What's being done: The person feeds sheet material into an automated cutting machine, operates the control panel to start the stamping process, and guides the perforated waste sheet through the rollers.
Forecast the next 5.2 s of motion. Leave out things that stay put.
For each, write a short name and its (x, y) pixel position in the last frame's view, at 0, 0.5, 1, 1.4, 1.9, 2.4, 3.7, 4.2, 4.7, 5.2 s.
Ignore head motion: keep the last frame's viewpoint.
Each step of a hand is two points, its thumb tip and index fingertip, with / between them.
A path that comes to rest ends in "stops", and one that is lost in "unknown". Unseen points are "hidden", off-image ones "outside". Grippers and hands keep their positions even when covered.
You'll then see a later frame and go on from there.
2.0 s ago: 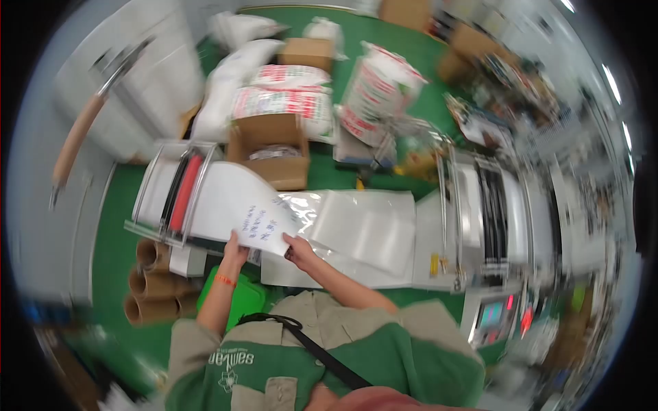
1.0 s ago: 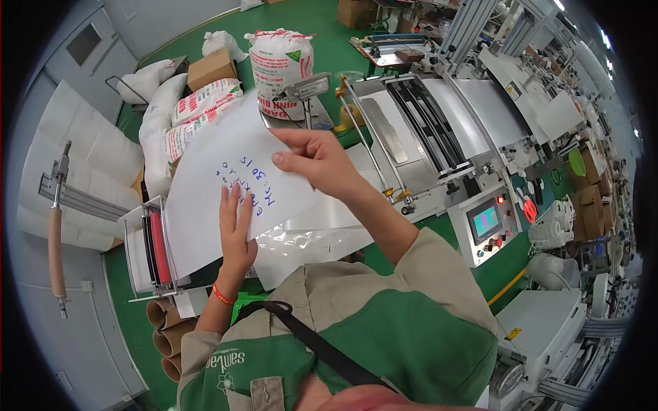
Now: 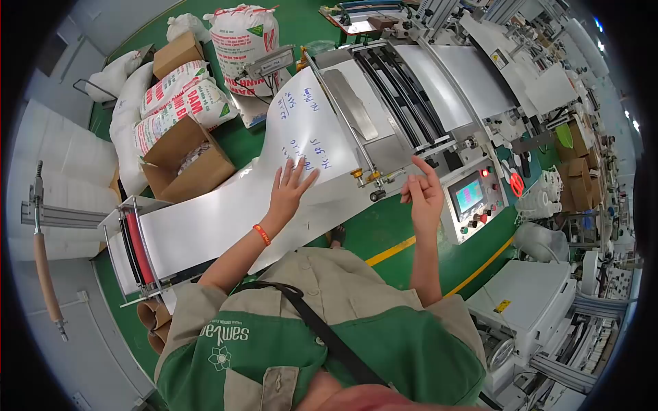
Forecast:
long white sheet with blue handwriting: (265, 177) (270, 178) (279, 176) (293, 176) (298, 158) (374, 102) (385, 98) (396, 102) (393, 101) (398, 103)
left hand: (295, 185)/(317, 170) (309, 179)/(329, 162) (325, 173)/(344, 158) (338, 168)/(356, 150) (351, 181)/(338, 143) (382, 146)/(385, 120) (423, 106)/(416, 82) stops
right hand: (411, 176)/(413, 158) (399, 151)/(398, 145) (387, 153)/(389, 148) (383, 159)/(385, 150) (392, 151)/(392, 151) (449, 131)/(447, 124) (444, 106)/(449, 104) (469, 99)/(463, 88) (462, 119)/(455, 99) (461, 117)/(455, 98)

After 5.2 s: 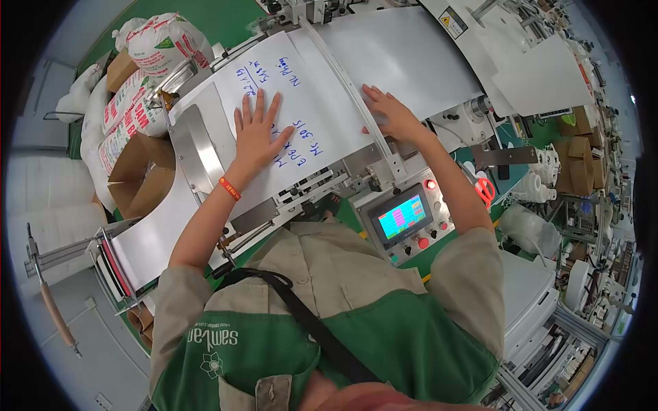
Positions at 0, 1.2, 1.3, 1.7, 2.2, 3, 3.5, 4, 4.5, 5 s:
left hand: (292, 129)/(279, 96) (295, 61)/(285, 37) (296, 60)/(286, 37) (345, 171)/(354, 136) unknown
right hand: (367, 130)/(358, 100) (355, 148)/(364, 90) (355, 147)/(365, 93) (411, 122)/(412, 101) (434, 269)/(435, 265) (500, 305)/(502, 302) (531, 279)/(533, 276) (548, 231)/(548, 227) (529, 153)/(535, 149) (523, 151)/(519, 153)

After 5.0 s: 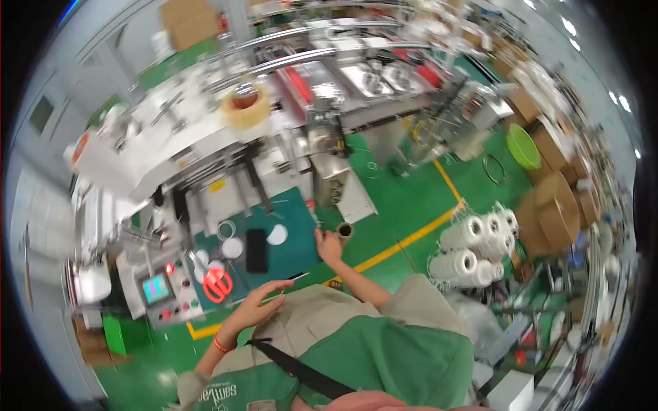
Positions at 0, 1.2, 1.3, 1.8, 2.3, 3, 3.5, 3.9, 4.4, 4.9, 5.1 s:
orange-handled scissors: (214, 281) (214, 281) (214, 281) (214, 281) (214, 281) (214, 281) (214, 281) (214, 281) (250, 281) (298, 280) (310, 269)
left hand: (284, 300)/(290, 284) (249, 333)/(251, 317) (246, 334)/(247, 318) (249, 332)/(250, 316) (257, 333)/(259, 316) (247, 336)/(247, 319) (249, 333)/(250, 317) (241, 325)/(244, 307) (200, 292)/(202, 273) (202, 102)/(204, 95) (215, 99)/(221, 92)
right hand: (317, 231)/(323, 236) (310, 230)/(326, 230) (310, 230)/(325, 230) (312, 229)/(327, 231) (312, 226)/(329, 224) (301, 222)/(313, 213) (306, 221)/(318, 208) (221, 289)/(217, 279) (207, 289)/(204, 278) (297, 297)/(295, 283) (306, 288)/(307, 272)

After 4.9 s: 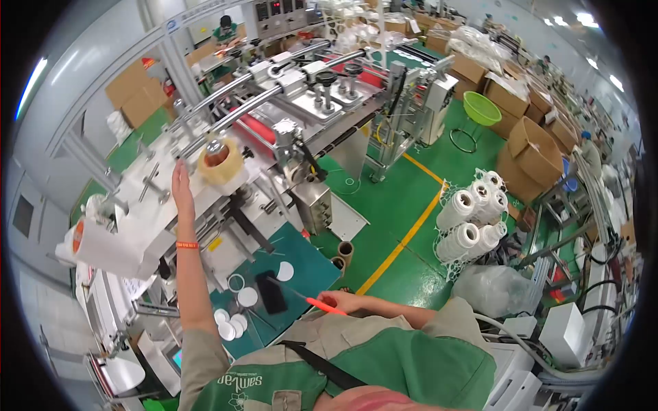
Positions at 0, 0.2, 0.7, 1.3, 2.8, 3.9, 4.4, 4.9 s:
orange-handled scissors: (319, 303) (326, 289) (322, 283) (327, 280) (327, 279) (331, 278) (334, 279) (336, 280)
left hand: (180, 168)/(179, 161) (191, 162)/(194, 154) (218, 183)/(206, 171) (204, 154)/(193, 147) (196, 160)/(196, 156) (208, 159)/(197, 157) (204, 161)/(197, 156) (197, 165)/(197, 161)
right hand: (323, 318)/(317, 306) (328, 308)/(324, 293) (323, 302)/(320, 286) (324, 298)/(325, 285) (321, 295)/(325, 284) (325, 292)/(329, 281) (327, 291)/(332, 283) (330, 294)/(335, 284)

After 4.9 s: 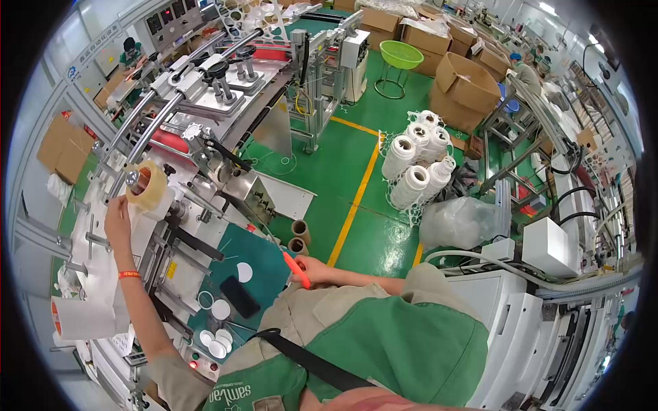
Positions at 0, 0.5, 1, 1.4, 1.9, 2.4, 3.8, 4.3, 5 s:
orange-handled scissors: (292, 265) (295, 263) (289, 267) (291, 267) (280, 263) (276, 257) (207, 242) (277, 273) (276, 272)
strip of clear tape: hidden hidden hidden hidden hidden (149, 261) (153, 348) outside outside
left hand: (124, 202)/(123, 198) (127, 202)/(124, 203) (141, 212)/(135, 213) (149, 216)/(146, 215) (147, 214)/(145, 215) (165, 323)/(165, 332) outside unknown
right hand: (291, 281)/(293, 269) (295, 277)/(294, 267) (290, 280)/(289, 269) (291, 282)/(290, 271) (286, 280)/(284, 266) (271, 274)/(264, 252) (200, 254)/(194, 250) (262, 282)/(259, 268) outside

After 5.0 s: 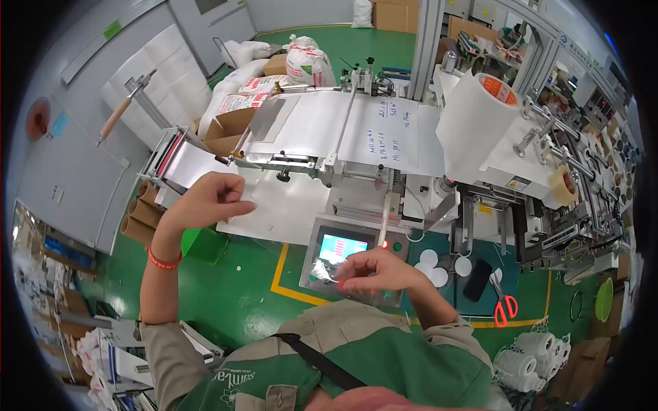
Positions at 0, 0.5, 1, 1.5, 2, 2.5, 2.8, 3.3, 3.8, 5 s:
strip of clear tape: (298, 247) (302, 170) (347, 175) (402, 141) (413, 93) (382, 67) (396, 95) (400, 117) (417, 127) (420, 138)
left hand: (251, 207)/(219, 200) (268, 129)/(259, 116) (334, 115)/(336, 116) (405, 94)/(404, 95) (411, 60)/(411, 57) (380, 36)/(380, 31) (398, 52)/(396, 52) (407, 73)/(404, 74) (420, 95)/(417, 97) (419, 105)/(420, 106)
right hand: (348, 287)/(337, 276) (350, 235)/(351, 230) (352, 258)/(356, 254) (393, 206)/(412, 201) (412, 143)/(424, 139) (369, 112)/(382, 101) (380, 156)/(393, 146) (398, 172)/(400, 173) (411, 164)/(427, 165) (415, 172)/(422, 177)

